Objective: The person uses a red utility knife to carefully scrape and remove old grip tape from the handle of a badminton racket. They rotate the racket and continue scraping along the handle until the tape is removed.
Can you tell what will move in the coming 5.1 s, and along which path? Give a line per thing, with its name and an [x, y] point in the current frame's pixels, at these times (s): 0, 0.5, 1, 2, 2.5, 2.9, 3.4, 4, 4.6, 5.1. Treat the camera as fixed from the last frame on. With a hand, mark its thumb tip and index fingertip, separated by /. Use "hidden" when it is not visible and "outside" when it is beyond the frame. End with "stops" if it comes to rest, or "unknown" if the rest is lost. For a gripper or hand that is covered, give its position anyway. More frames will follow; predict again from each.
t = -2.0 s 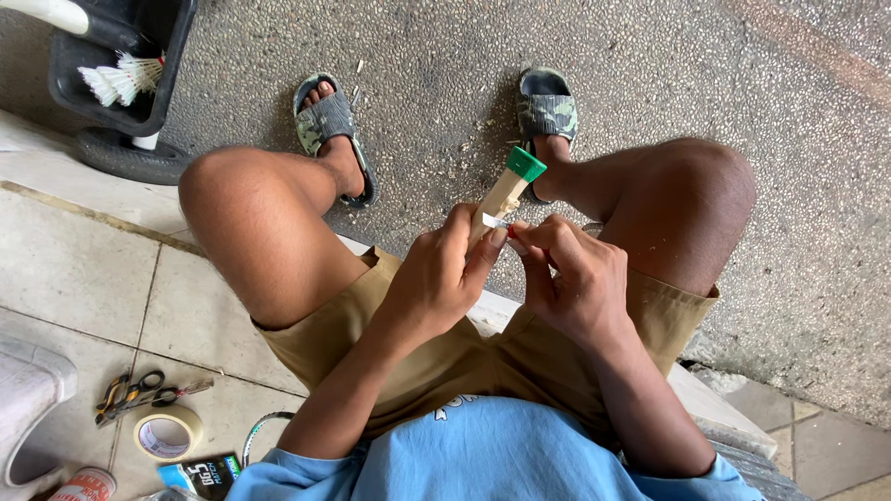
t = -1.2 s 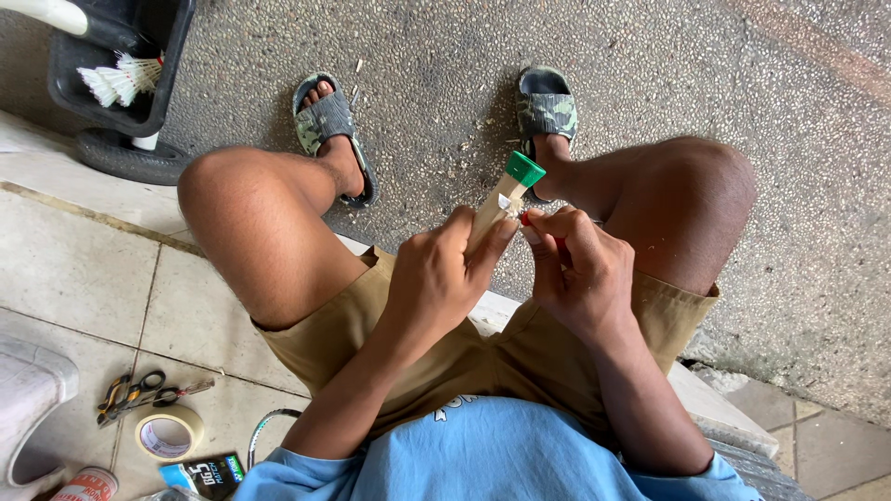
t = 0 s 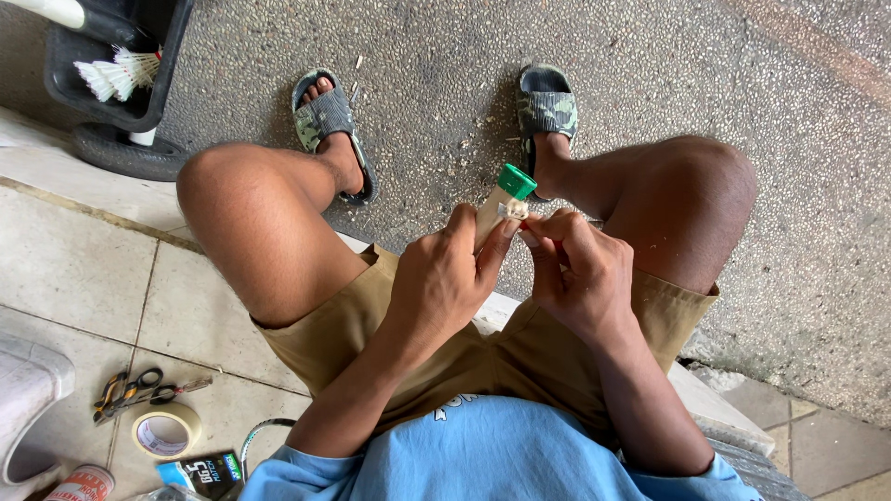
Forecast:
red utility knife: [528, 225] [534, 222] [546, 232] [558, 223] [589, 193] [506, 246] [503, 242] [511, 230] stops
left hand: [515, 224]/[480, 239] [516, 217]/[474, 247] [520, 228]/[483, 241] [509, 234]/[501, 200] [506, 259]/[508, 228] [494, 253]/[498, 215] [496, 244]/[490, 215] [500, 232]/[480, 238] [501, 236]/[495, 216] [503, 230]/[484, 231]
right hand: [530, 223]/[532, 235] [537, 217]/[538, 228] [539, 232]/[539, 219] [531, 223]/[535, 195] [567, 199]/[565, 176] [510, 252]/[505, 253] [514, 246]/[506, 252] [522, 232]/[514, 247] [519, 232]/[514, 245] [527, 231]/[515, 240]

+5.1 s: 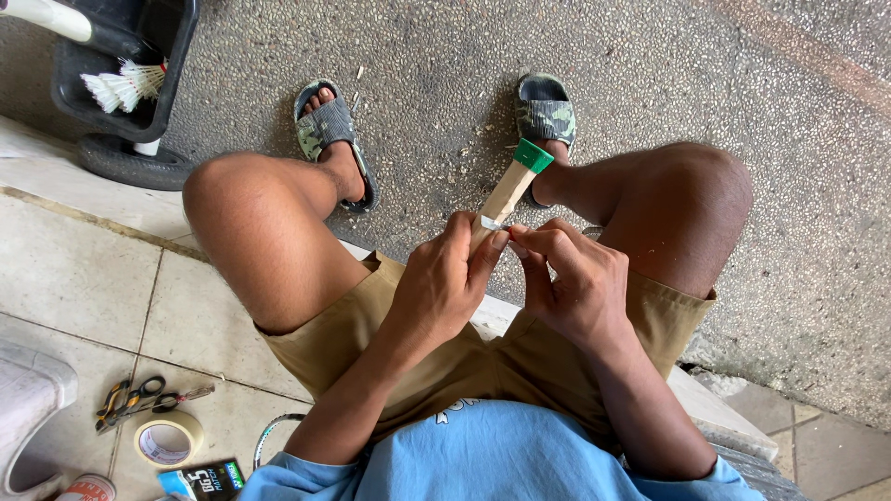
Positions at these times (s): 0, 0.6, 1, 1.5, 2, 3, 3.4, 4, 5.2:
badminton racket with wooden handle: [490, 214] [490, 216] [487, 213] [485, 217] [485, 219] [492, 250] [468, 175] [461, 183] [444, 224]
red utility knife: [514, 234] [523, 229] [518, 226] [519, 231] [520, 229] [580, 218] [612, 233] [541, 272] [582, 230]
left hand: [503, 236]/[484, 236] [510, 223]/[501, 207] [502, 230]/[484, 228] [503, 231]/[482, 243] [504, 227]/[480, 242] [502, 269]/[476, 256] [474, 220]/[477, 202] [460, 216]/[456, 151] [477, 298]/[477, 294]
right hand: [526, 236]/[515, 245] [530, 228]/[525, 235] [529, 228]/[520, 235] [526, 232]/[521, 242] [529, 230]/[522, 241] [543, 215]/[530, 209] [574, 222]/[555, 204] [518, 286]/[503, 236] [558, 231]/[527, 224]

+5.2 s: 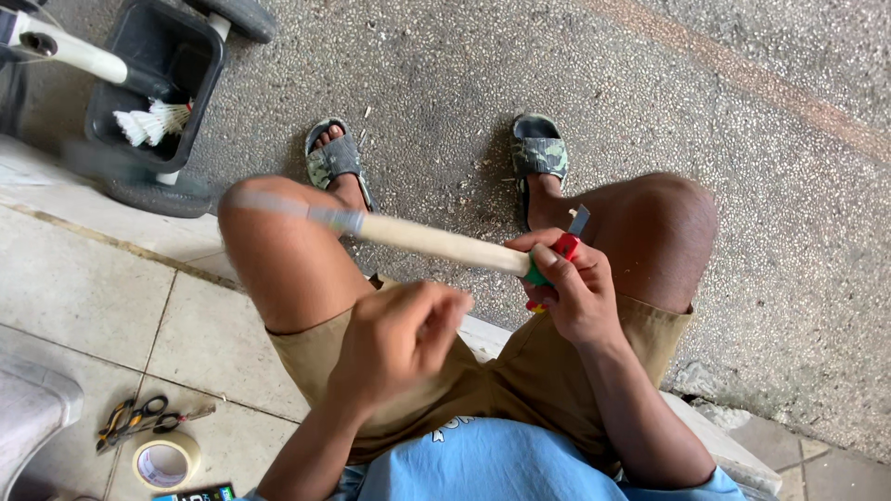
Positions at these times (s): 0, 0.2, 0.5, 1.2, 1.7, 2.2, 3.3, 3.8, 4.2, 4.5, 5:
badminton racket with wooden handle: [439, 244] [473, 283] [469, 243] stops
red utility knife: [562, 249] [561, 247] [571, 228] [488, 251] [490, 247] [504, 242] [497, 247] [495, 249] [495, 248] [496, 248] [502, 245]
left hand: [465, 306]/[466, 304] [484, 296]/[470, 240] [473, 260]/[468, 227] [472, 253]/[465, 220] [476, 249]/[461, 235] [480, 248]/[460, 237] [482, 247]/[460, 238] [481, 250]/[459, 241] [481, 250]/[456, 247] [481, 247]/[456, 246] [490, 246]/[453, 253]
right hand: [540, 249]/[514, 244] [532, 250]/[507, 264] [563, 237]/[572, 187] [492, 259]/[490, 253] [494, 252]/[490, 255] [505, 248]/[501, 246] [499, 254]/[496, 253] [498, 254]/[495, 257] [497, 253]/[495, 256] [499, 254]/[496, 257] [504, 250]/[502, 253]

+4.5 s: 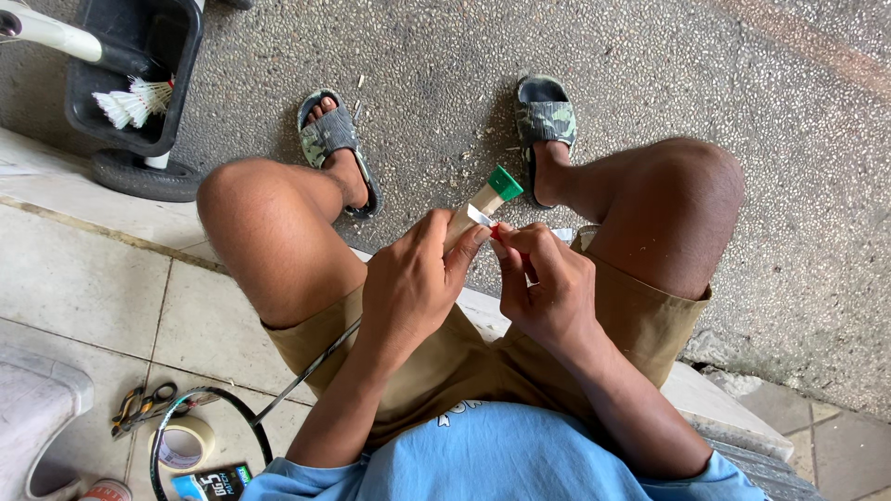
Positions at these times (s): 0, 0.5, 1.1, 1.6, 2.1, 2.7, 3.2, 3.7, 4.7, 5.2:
red utility knife: [498, 232] [505, 229] [522, 234] [542, 213] [467, 248] [473, 242] [477, 240] stops
left hand: [482, 231]/[455, 230] [491, 230]/[452, 238] [502, 230]/[446, 245] [482, 240]/[465, 202] [454, 247]/[450, 212] [460, 244]/[450, 215] [462, 238]/[451, 220] [460, 239]/[452, 213] [469, 239]/[452, 226] [470, 238]/[456, 227]
right hand: [502, 238]/[498, 242] [507, 235]/[505, 238] [516, 234]/[519, 230] [549, 221]/[560, 185] [477, 257]/[468, 253] [483, 248]/[472, 251] [489, 247]/[478, 251] stops

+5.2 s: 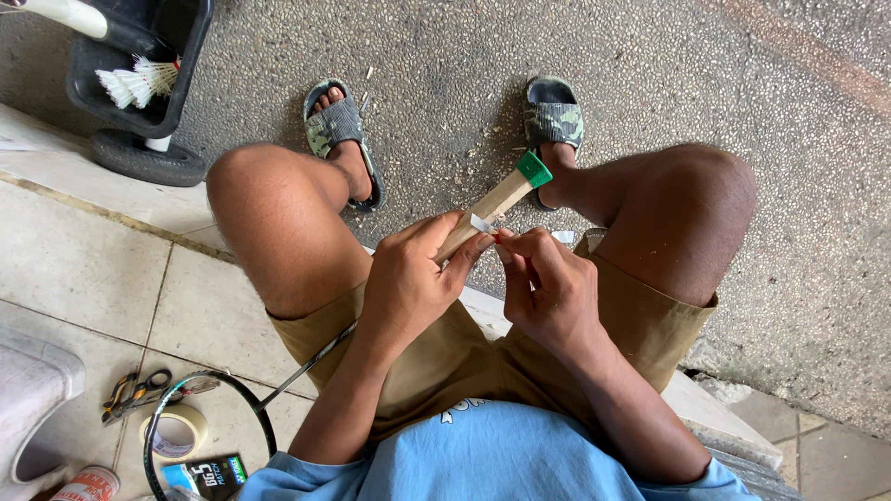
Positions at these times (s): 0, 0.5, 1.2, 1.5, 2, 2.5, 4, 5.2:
badminton racket with wooden handle: [468, 227] [466, 229] [467, 229] [467, 227] [468, 228] [468, 229] [476, 171] [476, 168]
red utility knife: [500, 237] [502, 237] [511, 234] [504, 236] [502, 236] [508, 236] [555, 246] [500, 211]
left hand: [489, 234]/[474, 222] [485, 235]/[467, 231] [492, 232]/[460, 238] [492, 235]/[468, 228] [491, 236]/[470, 233] [494, 235]/[462, 243] [504, 229]/[490, 164] [472, 227]/[475, 166]
right hand: [509, 243]/[501, 247] [508, 242]/[502, 247] [513, 238]/[507, 244] [509, 242]/[503, 249] [508, 245]/[502, 249] [509, 240]/[506, 245] [521, 251]/[508, 231] [510, 223]/[495, 214]

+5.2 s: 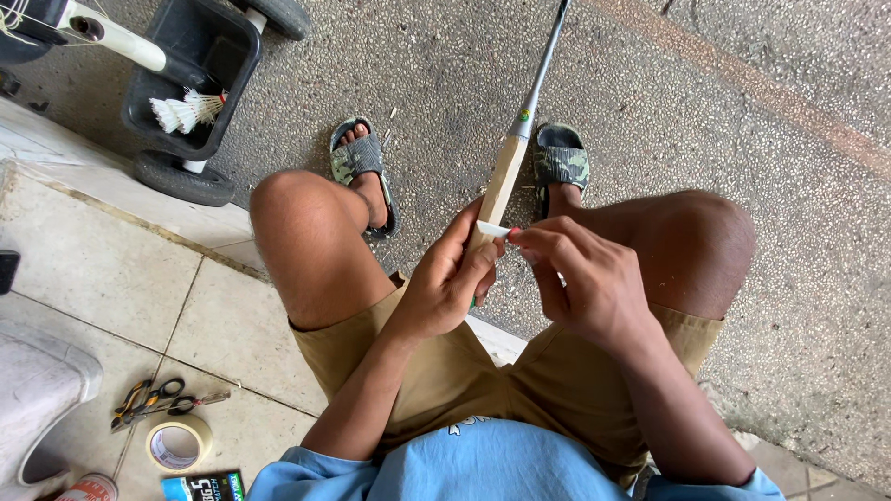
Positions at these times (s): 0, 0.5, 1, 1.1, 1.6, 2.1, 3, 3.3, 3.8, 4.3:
badminton racket with wooden handle: [496, 199] [498, 206] [501, 211] [500, 211] [500, 214] [498, 215] [497, 221] stops
left hand: [490, 250]/[495, 197] [493, 250]/[500, 208] [500, 245]/[501, 207] [501, 245]/[501, 208] [504, 240]/[499, 222] [506, 252]/[501, 229] [504, 245]/[496, 233] [505, 244]/[491, 242] [506, 242]/[485, 252] [509, 241]/[490, 253]
right hand: [525, 246]/[512, 237] [525, 244]/[516, 254] [529, 246]/[516, 254] [530, 247]/[515, 255] [532, 242]/[523, 257] [526, 245]/[516, 260] [526, 245]/[517, 260] [528, 242]/[521, 260] stops

